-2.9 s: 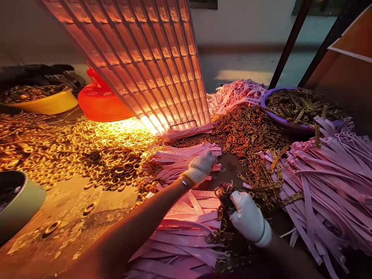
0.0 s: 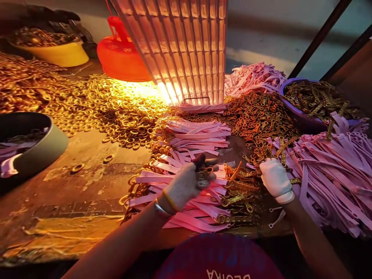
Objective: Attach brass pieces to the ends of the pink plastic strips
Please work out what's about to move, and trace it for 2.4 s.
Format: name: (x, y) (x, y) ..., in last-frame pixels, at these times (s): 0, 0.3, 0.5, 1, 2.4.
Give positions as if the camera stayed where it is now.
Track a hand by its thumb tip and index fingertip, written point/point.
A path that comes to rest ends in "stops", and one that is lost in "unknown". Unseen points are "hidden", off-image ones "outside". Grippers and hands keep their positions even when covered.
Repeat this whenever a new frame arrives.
bunch of small brass clasps: hidden (250, 163) (229, 168) (236, 163) (232, 166)
small brass ring piece: (204, 175) (204, 187) (210, 188) (218, 181) (210, 173)
left hand: (207, 158)/(214, 161) (214, 173)/(220, 166) (218, 177)/(224, 169) (215, 175)/(218, 179) (210, 170)/(206, 173)
right hand: (269, 166)/(263, 171) (247, 175)/(240, 162) (222, 184)/(215, 169) (225, 173)/(225, 164) (224, 175)/(220, 163)

